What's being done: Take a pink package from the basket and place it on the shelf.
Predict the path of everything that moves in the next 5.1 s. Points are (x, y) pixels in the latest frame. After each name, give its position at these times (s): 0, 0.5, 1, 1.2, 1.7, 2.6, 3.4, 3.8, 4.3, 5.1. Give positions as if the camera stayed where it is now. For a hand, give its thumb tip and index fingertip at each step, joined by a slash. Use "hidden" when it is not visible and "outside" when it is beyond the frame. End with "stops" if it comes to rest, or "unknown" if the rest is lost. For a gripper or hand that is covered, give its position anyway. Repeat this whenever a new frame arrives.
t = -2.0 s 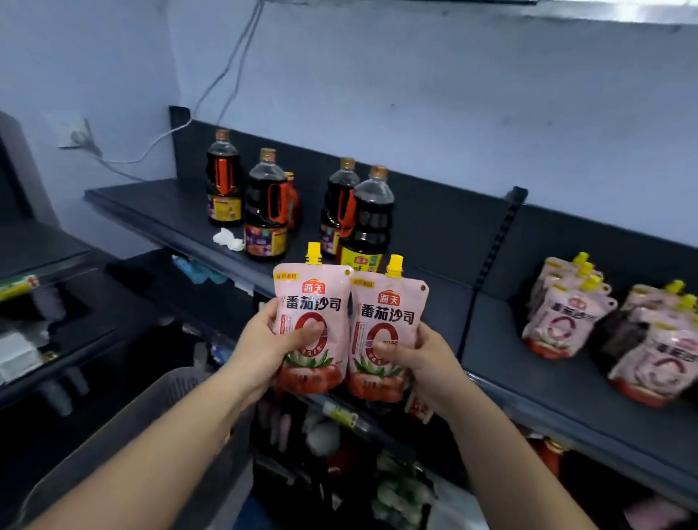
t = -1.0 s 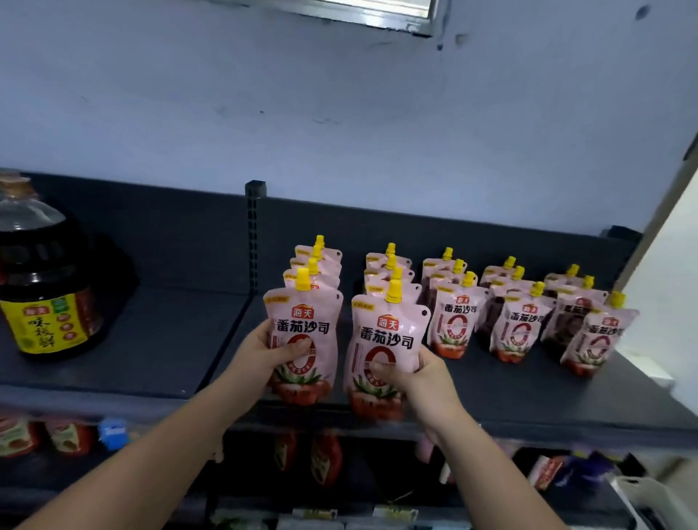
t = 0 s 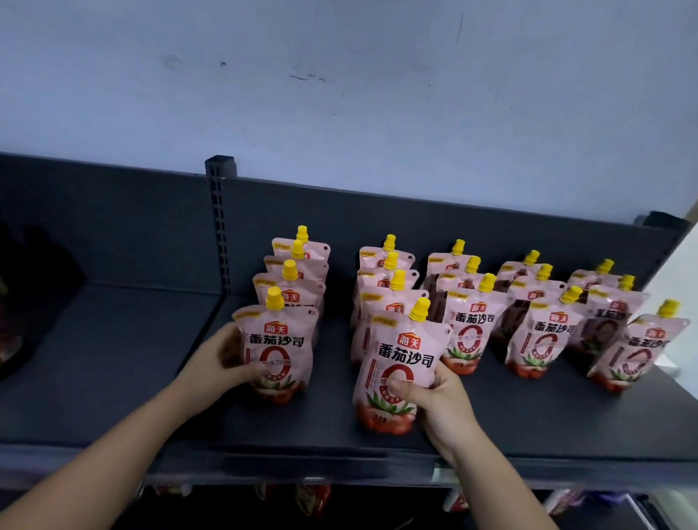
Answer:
pink ketchup pouch with yellow cap: (399, 372) (429, 318) (454, 309) (456, 300) (448, 300) (424, 345) (398, 364) (393, 361) stops
left hand: (267, 364)/(262, 332) (425, 393)/(405, 306) (445, 333)/(441, 299) (446, 324)/(438, 290) (428, 360)/(450, 317) (423, 398)/(408, 326) (391, 412)/(378, 346) (386, 415)/(375, 360) (376, 423)/(347, 377) outside
right hand: (387, 390)/(388, 361) (433, 315)/(427, 291) (471, 322)/(470, 267) (471, 347)/(475, 280) (473, 357)/(465, 298) (441, 347)/(441, 305) (418, 321)/(401, 330) (409, 386)/(405, 364) (418, 400)/(421, 369) outside/(107, 455)

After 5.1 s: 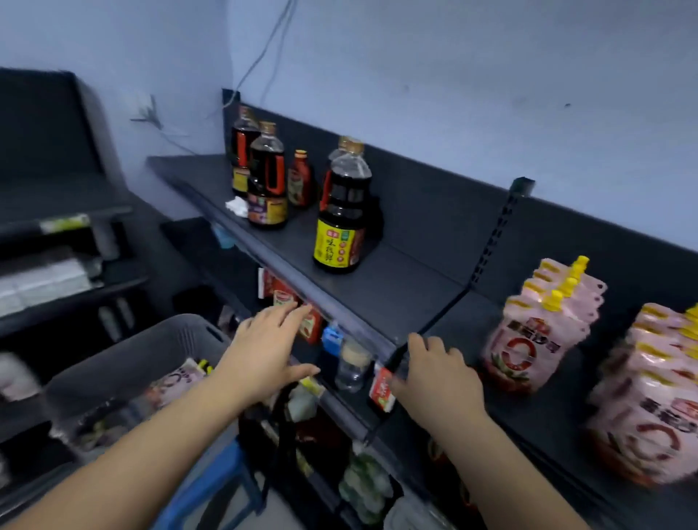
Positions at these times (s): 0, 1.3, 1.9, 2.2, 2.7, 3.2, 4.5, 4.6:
pink ketchup pouch with yellow cap: hidden (159, 356) (175, 378) (172, 392) (165, 397) (129, 342) (348, 261) (401, 275)
pink ketchup pouch with yellow cap: hidden (183, 379) (201, 397) (203, 399) (193, 399) (168, 338) (411, 282) (477, 307)
left hand: (323, 368)/(311, 300) (144, 366)/(124, 363) (163, 399)/(164, 389) (172, 395)/(152, 407) (168, 400)/(159, 401) (138, 337)/(141, 349) (362, 278)/(359, 257) (416, 292)/(413, 271)
right hand: (386, 368)/(410, 339) (182, 368)/(192, 361) (191, 394)/(197, 400) (193, 402)/(197, 404) (185, 397)/(191, 399) (152, 338)/(160, 345) (399, 281)/(408, 266) (464, 305)/(472, 288)

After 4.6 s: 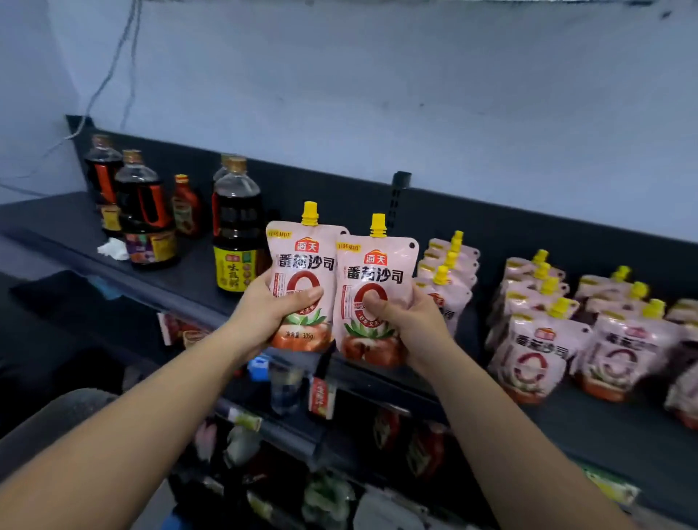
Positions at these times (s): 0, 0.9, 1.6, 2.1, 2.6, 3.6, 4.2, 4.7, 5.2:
pink ketchup pouch with yellow cap: (302, 286) (652, 321) (641, 392) (636, 394) (624, 387) outside stops
pink ketchup pouch with yellow cap: (373, 299) outside outside outside outside outside outside outside outside
left hand: (319, 299)/(313, 279) (689, 339)/(665, 313) (662, 406)/(651, 377) (644, 437)/(634, 387) (632, 429)/(606, 375) outside outside outside outside
right hand: (362, 301)/(367, 283) outside outside outside outside outside outside outside outside

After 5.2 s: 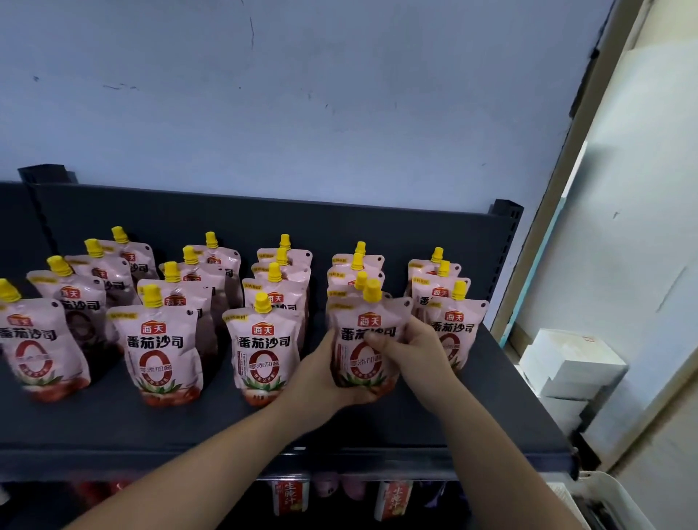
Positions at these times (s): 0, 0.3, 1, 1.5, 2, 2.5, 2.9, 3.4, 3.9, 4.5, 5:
pink ketchup pouch with yellow cap: (264, 355) (264, 355) (264, 355) (265, 351) (238, 266) (239, 263) (242, 273) (202, 258) (254, 323) (260, 354) (266, 355)
pink ketchup pouch with yellow cap: (368, 344) (365, 363) (359, 358) stops
left hand: (376, 397)/(365, 330) (369, 415)/(357, 343) (301, 410)/(303, 389) (277, 390)/(260, 350) (234, 274)/(262, 274) (234, 285)/(258, 241) (227, 304)/(241, 269) (240, 316)/(206, 224) (269, 367)/(268, 311) (268, 390)/(269, 336) (266, 395)/(257, 346)
right hand: (366, 335)/(367, 320) (376, 326)/(370, 328) (414, 331)/(413, 322) (368, 340)/(361, 347) (234, 354)/(280, 252) (282, 267)/(259, 232) (281, 302)/(263, 251) (277, 327)/(251, 258) (261, 274)/(257, 285) (269, 322)/(266, 325) (284, 388)/(283, 364)

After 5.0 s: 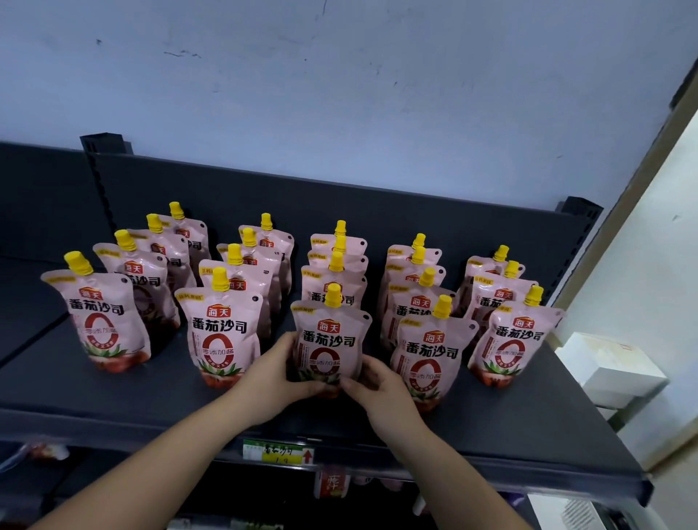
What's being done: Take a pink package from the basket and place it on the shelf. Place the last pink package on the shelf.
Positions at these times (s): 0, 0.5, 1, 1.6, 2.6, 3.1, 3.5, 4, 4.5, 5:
left hand: (324, 387)/(314, 335) (291, 407)/(275, 347) (71, 440)/(73, 379) outside outside outside unknown
right hand: (342, 382)/(341, 356) (361, 412)/(363, 379) (239, 413)/(262, 390) outside outside outside outside outside outside outside

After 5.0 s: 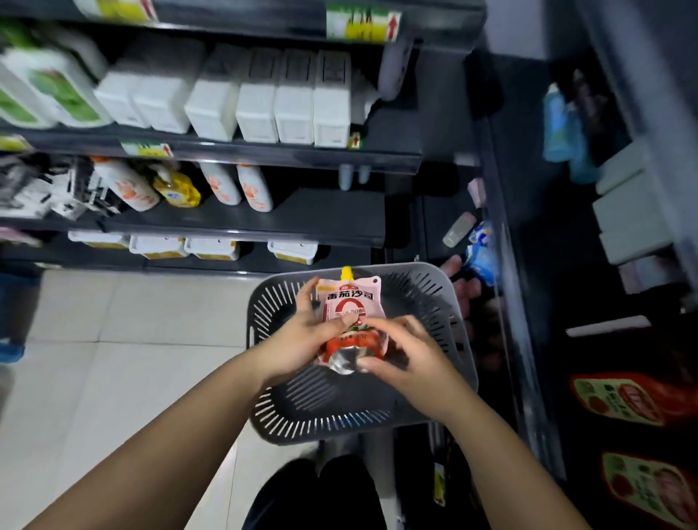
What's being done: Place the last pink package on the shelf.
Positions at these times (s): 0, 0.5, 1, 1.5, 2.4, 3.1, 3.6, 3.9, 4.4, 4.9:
pink ketchup pouch with yellow cap: (350, 321) (393, 296) (549, 219) hidden hidden hidden hidden hidden hidden hidden
left hand: (352, 321)/(329, 284) (369, 396)/(409, 332) (530, 478)/outside unknown
right hand: (359, 365)/(356, 321) (434, 411)/(431, 323) unknown

